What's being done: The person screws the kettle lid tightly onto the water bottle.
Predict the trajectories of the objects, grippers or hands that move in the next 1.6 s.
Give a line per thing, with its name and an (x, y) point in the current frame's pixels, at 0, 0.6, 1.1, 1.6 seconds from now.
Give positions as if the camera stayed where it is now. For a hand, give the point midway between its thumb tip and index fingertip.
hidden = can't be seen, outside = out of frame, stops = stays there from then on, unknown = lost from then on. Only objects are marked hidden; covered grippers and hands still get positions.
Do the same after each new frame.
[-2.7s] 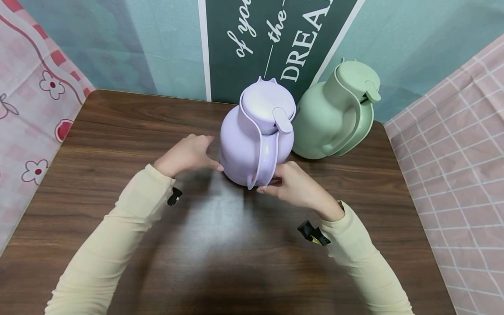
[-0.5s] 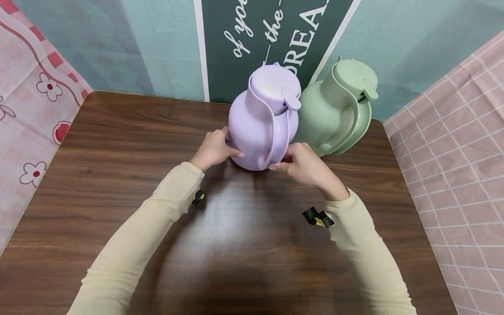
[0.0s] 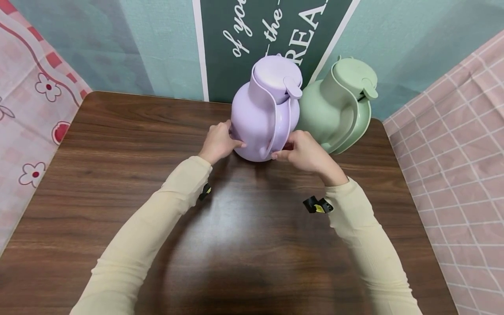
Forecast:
purple kettle lid: (278, 74) (276, 68) (276, 63) (276, 63)
purple kettle: (264, 121) (263, 115) (262, 111) (262, 111)
left hand: (244, 136) (244, 130) (244, 125) (244, 123)
right hand: (279, 155) (276, 148) (274, 142) (273, 141)

